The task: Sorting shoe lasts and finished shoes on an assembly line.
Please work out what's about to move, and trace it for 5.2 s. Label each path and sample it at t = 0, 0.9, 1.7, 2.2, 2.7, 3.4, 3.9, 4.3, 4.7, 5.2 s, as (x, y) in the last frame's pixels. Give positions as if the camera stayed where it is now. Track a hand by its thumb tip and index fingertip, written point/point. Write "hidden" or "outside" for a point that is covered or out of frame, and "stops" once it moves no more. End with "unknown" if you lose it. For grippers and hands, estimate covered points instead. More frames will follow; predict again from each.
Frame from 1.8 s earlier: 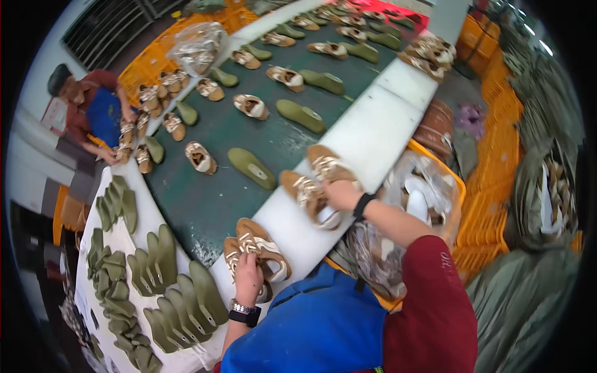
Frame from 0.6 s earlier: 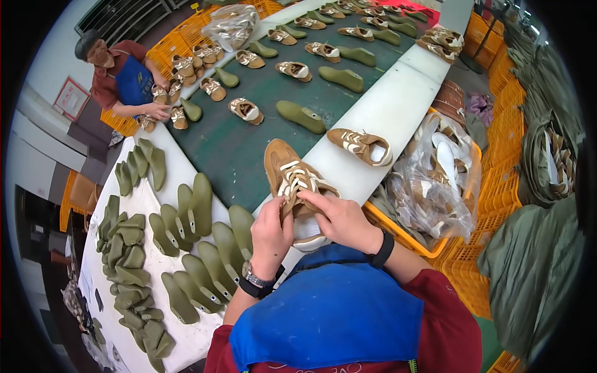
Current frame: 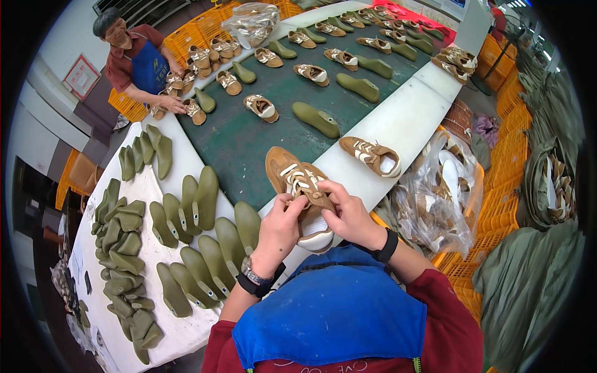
brown sneaker with white laces: (370, 156) (370, 156) (311, 162) (281, 195) (298, 195) (301, 194) (306, 198) (289, 208) (256, 244) (197, 293)
brown sneaker with white laces: (298, 194) (320, 180) (348, 180) stops
left hand: (295, 212)/(302, 198) (304, 211)/(295, 188) (306, 209)/(294, 187) (289, 218)/(272, 185) (271, 202)/(270, 191) (264, 203)/(261, 189) (293, 218)/(295, 220) (286, 222)/(282, 207) (270, 259)/(244, 238) (208, 304)/(185, 296)
right hand: (326, 212)/(317, 188) (348, 189)/(344, 177) (324, 210)/(331, 203) (304, 229)/(300, 210) (309, 207)/(293, 195) (303, 219)/(297, 220) (317, 191)/(312, 179) (292, 226)/(280, 214) (274, 245)/(260, 237) (262, 262)/(256, 248)

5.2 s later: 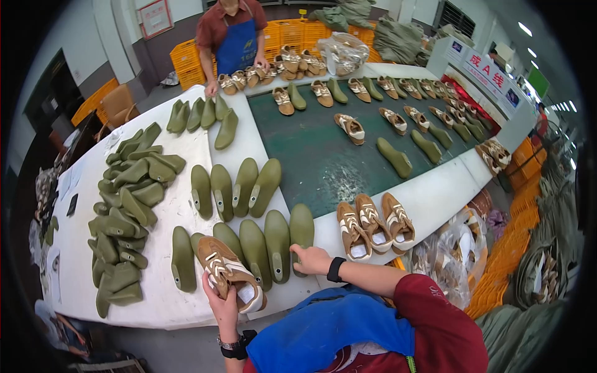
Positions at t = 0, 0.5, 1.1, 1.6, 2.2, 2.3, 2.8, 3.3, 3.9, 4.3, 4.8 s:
brown sneaker with white laces: (229, 272) (278, 235) (318, 197) (310, 188) (310, 134) (310, 132) (326, 131) stops
green plastic shoe last: (301, 233) (331, 181) (335, 168) (348, 163) stops
green plastic shoe last: (277, 245) (277, 245) (277, 245) (277, 245) (276, 241) (275, 243) (273, 240) (278, 240) (298, 198) (296, 186) (312, 184)
left hand: (232, 287)/(207, 271) (272, 253)/(249, 231) (312, 213)/(291, 196) (307, 210)/(286, 192) (282, 263)/(271, 252) (280, 268)/(271, 258) (282, 272)/(268, 248) (289, 269)/(275, 245) (307, 257)/(296, 239) (306, 267)/(301, 252) (329, 261)/(328, 247)
right hand: (297, 266)/(295, 251) (344, 177)/(343, 176) (341, 184)/(336, 182) (329, 215)/(321, 205) (317, 160)/(314, 143) (318, 157)/(315, 142) (366, 138)/(353, 133) (296, 235)/(290, 230) (297, 206)/(298, 187) (303, 204)/(297, 187) (355, 241)/(348, 229)

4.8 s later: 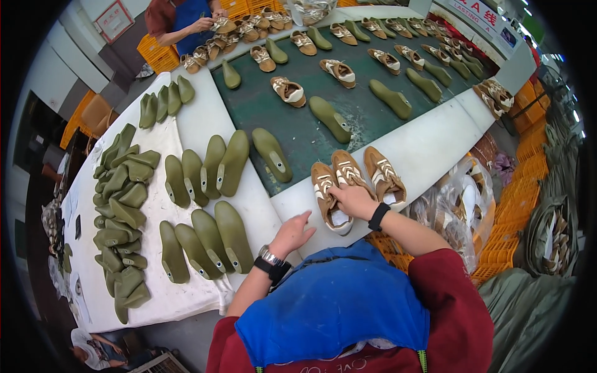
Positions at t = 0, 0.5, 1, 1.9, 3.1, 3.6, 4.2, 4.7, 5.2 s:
brown sneaker with white laces: (350, 175) (350, 175) (352, 179) (355, 191) stops
brown sneaker with white laces: (329, 197) (318, 198) (313, 207) (325, 202) stops
green plastic shoe last: (233, 236) (233, 236) (233, 236) (233, 236) (268, 226) (275, 221) (283, 221) stops
green plastic shoe last: (211, 241) (211, 241) (211, 241) (211, 241) (242, 230) (250, 223) stops
green plastic shoe last: (196, 251) (196, 251) (196, 251) (196, 251) (222, 238) (233, 236) stops
green plastic shoe last: (173, 252) (173, 252) (173, 252) (173, 252) (173, 252) (173, 252) (218, 243) (209, 243) (209, 243)
green plastic shoe last: hidden hidden hidden hidden (121, 216) (121, 216) (121, 216) (112, 213) (117, 159)
left hand: (313, 233)/(311, 217) (298, 206)/(299, 200) (306, 223)/(298, 209) (304, 234)/(299, 218) (246, 250)/(222, 239) (202, 250)/(180, 245) (210, 244)/(198, 231) (144, 214)/(126, 218) (143, 160)/(149, 156)
right hand: (340, 207)/(331, 194) (332, 201)/(332, 186) (361, 214)/(358, 204) (392, 192)/(394, 176) (272, 250)/(256, 221) (277, 245)/(270, 217) (286, 238)/(283, 212) (285, 243)/(284, 217) (285, 244)/(284, 217)

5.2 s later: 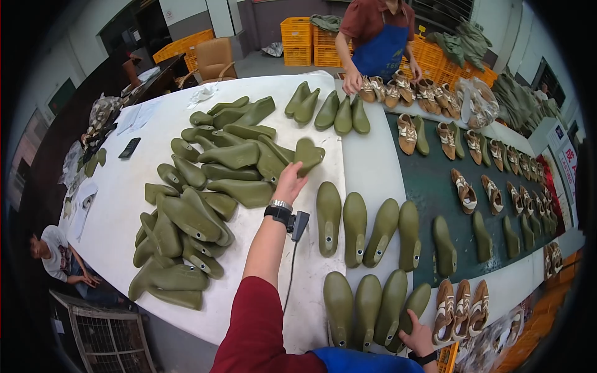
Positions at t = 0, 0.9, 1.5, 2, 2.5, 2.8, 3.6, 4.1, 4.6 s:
green plastic shoe last: (306, 157) (352, 136) (352, 136) (352, 136) (352, 136) (352, 136) hidden hidden hidden
green plastic shoe last: (270, 163) (315, 259) (310, 264) stops
green plastic shoe last: (243, 192) (243, 192) (270, 197) (369, 138) stops
green plastic shoe last: (230, 173) (230, 173) (230, 173) (230, 173) (245, 190) (268, 250) (302, 303) (307, 303) (287, 305)
left hand: (296, 161)/(300, 159) (309, 247)/(297, 232) (269, 186)/(254, 190) (263, 164)/(259, 157) (260, 184)/(246, 179) (284, 257)/(277, 247) (288, 315)/(280, 298) (312, 294)/(285, 283) (296, 305)/(278, 287)
right hand: (400, 333)/(412, 310) (401, 334)/(412, 310) (399, 336)/(411, 311) (400, 332)/(411, 307) (399, 335)/(409, 310) (398, 329)/(409, 304) (397, 316)/(407, 295) (400, 314)/(409, 294) (401, 313)/(411, 294)

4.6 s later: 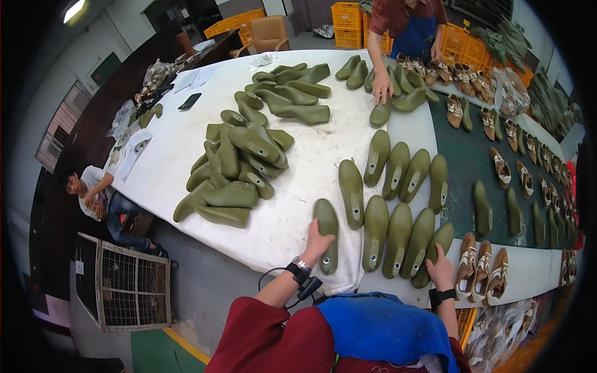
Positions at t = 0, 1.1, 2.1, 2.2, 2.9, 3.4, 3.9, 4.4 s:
green plastic shoe last: (254, 144) (330, 171) (332, 175) stops
green plastic shoe last: (279, 139) (279, 139) (268, 144) (268, 143) (283, 133) (352, 121) stops
green plastic shoe last: hidden hidden hidden hidden (246, 144) (246, 144) (246, 144) (261, 173)
left hand: (334, 235)/(319, 219) (320, 166)/(309, 151) (269, 140)/(257, 141) (274, 141)/(258, 142) (298, 132)/(290, 136) (291, 138)/(289, 135) (278, 142)/(261, 142) (252, 145)/(240, 142)
right hand: (428, 262)/(439, 244) (428, 271)/(440, 250) (426, 276)/(439, 252) (428, 280)/(441, 255) (431, 280)/(443, 254) (427, 271)/(439, 250) (429, 276)/(442, 272) (428, 272)/(442, 253)

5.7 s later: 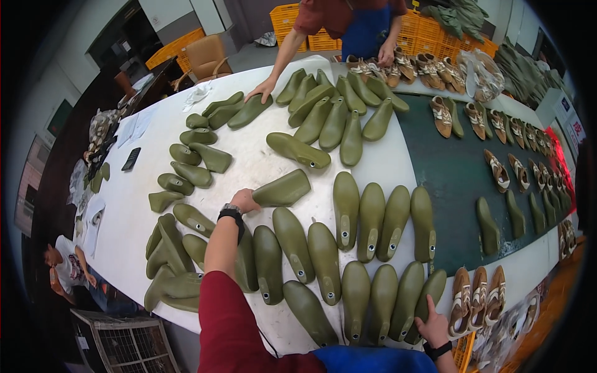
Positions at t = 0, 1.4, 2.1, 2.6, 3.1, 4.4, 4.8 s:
green plastic shoe last: (426, 303) (430, 304) (491, 252) (440, 228) (447, 229) (447, 229) (455, 220)
green plastic shoe last: (310, 312) (310, 312) (303, 305) (299, 307) (298, 301) (302, 310) (298, 307)
green plastic shoe last: (281, 190) (356, 268) stops
green plastic shoe last: (245, 259) (258, 202) (311, 182) stops
left hand: (260, 210)/(255, 201) (243, 202)/(253, 198) (333, 323)/(323, 309) (331, 323)/(315, 317) (329, 316)/(312, 311) (336, 329)/(320, 323) (328, 324)/(313, 322)
right hand: (417, 322)/(432, 294) (414, 326)/(433, 305) (500, 250)/(496, 240) (436, 245)/(438, 224) (468, 284)/(466, 278) (465, 198)/(464, 188) (450, 239)/(447, 221)

